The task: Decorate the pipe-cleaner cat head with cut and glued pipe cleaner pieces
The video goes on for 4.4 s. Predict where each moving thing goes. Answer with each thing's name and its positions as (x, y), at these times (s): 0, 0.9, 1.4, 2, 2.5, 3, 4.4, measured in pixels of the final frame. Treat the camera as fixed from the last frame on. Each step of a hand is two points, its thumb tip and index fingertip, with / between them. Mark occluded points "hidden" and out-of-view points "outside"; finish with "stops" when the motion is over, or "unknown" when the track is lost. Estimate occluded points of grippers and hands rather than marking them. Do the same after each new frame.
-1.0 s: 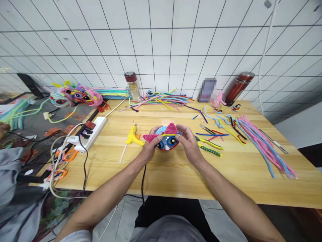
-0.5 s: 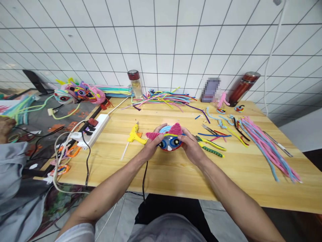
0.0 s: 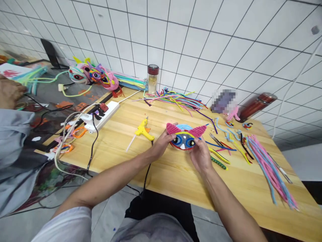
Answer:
pipe-cleaner cat head with pink ears: (183, 138) (178, 139) (177, 139) (176, 137) (176, 138) (184, 134) (187, 136)
left hand: (177, 134)/(179, 123) (177, 133)/(175, 124) (177, 133)/(175, 124) (180, 134)/(177, 128) (181, 135)/(177, 128) (188, 128)/(184, 126) (192, 134)/(183, 122)
right hand: (193, 137)/(190, 129) (186, 140)/(186, 132) (185, 140)/(184, 131) (184, 138)/(184, 132) (185, 139)/(186, 132) (194, 138)/(194, 127) (196, 139)/(197, 127)

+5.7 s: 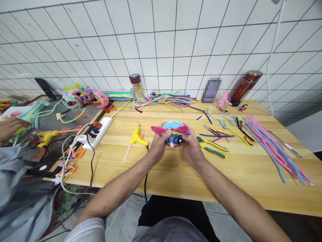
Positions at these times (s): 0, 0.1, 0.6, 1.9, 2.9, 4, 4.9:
left hand: (172, 129)/(170, 122) (172, 129)/(170, 121) (170, 128)/(170, 122) (177, 136)/(170, 125) (172, 131)/(166, 125) (165, 125)/(162, 122) (165, 128)/(163, 124)
right hand: (181, 135)/(182, 125) (181, 135)/(182, 125) (181, 135)/(182, 123) (188, 128)/(187, 121) (184, 135)/(184, 123) (177, 138)/(174, 127) (174, 138)/(172, 128)

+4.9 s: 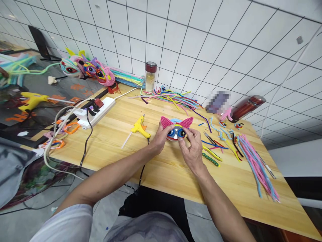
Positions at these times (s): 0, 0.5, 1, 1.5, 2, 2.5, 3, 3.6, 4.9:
right hand: (180, 137)/(181, 127) (180, 137)/(181, 126) (179, 137)/(180, 127) (178, 138)/(180, 128) (180, 137)/(186, 126) (180, 138)/(186, 128) (181, 137)/(191, 126) (179, 138)/(183, 127) (178, 138)/(180, 128)

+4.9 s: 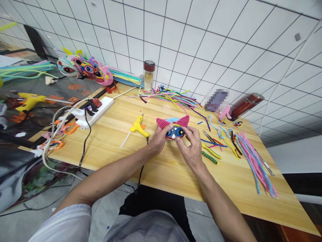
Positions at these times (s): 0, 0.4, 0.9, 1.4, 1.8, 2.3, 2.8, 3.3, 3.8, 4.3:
right hand: (177, 137)/(179, 127) (180, 135)/(183, 126) (180, 135)/(183, 127) (180, 135)/(182, 126) (178, 136)/(180, 126) (177, 136)/(178, 126) (178, 136)/(186, 124) (179, 136)/(186, 125) (178, 137)/(181, 127) (176, 137)/(177, 128)

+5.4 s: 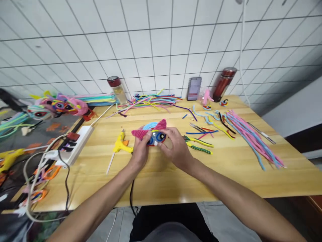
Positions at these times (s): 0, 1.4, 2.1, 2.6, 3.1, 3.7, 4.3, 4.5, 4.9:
pipe-cleaner cat head with pink ears: (153, 134) (158, 139) stops
left hand: (152, 130)/(148, 126) (155, 137)/(147, 136) (152, 140)/(146, 138) (153, 138)/(148, 134) (158, 141)/(149, 130) (161, 141)/(151, 129) (161, 141)/(152, 129) (152, 134)/(151, 129) (153, 135)/(153, 129)
right hand: (159, 142)/(158, 131) (166, 150)/(162, 139) (167, 150)/(162, 138) (167, 152)/(164, 136) (167, 149)/(166, 135) (165, 146)/(173, 127) (164, 144)/(169, 128) (169, 135)/(168, 129) (169, 135)/(168, 130)

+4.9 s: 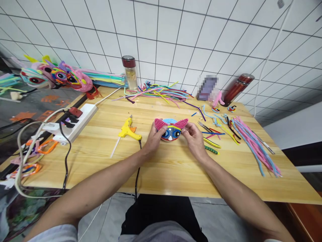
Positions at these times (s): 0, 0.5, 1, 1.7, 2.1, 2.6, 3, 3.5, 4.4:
pipe-cleaner cat head with pink ears: (171, 130) (171, 130) (170, 130) (170, 130) (170, 130) (170, 131) (169, 131) (172, 130) (116, 96)
left hand: (166, 125)/(164, 120) (168, 125)/(167, 120) (168, 125)/(167, 120) (168, 125)/(166, 120) (170, 127)/(166, 121) (170, 128)/(166, 122) (169, 125)/(164, 120) (166, 120)/(170, 123) (91, 82)/(107, 86)
right hand: (182, 129)/(181, 123) (181, 130)/(181, 124) (181, 130)/(181, 123) (181, 131)/(182, 122) (181, 130)/(180, 123) (181, 131)/(179, 124) (189, 129)/(187, 122) (174, 141)/(184, 121) (152, 143)/(152, 128)

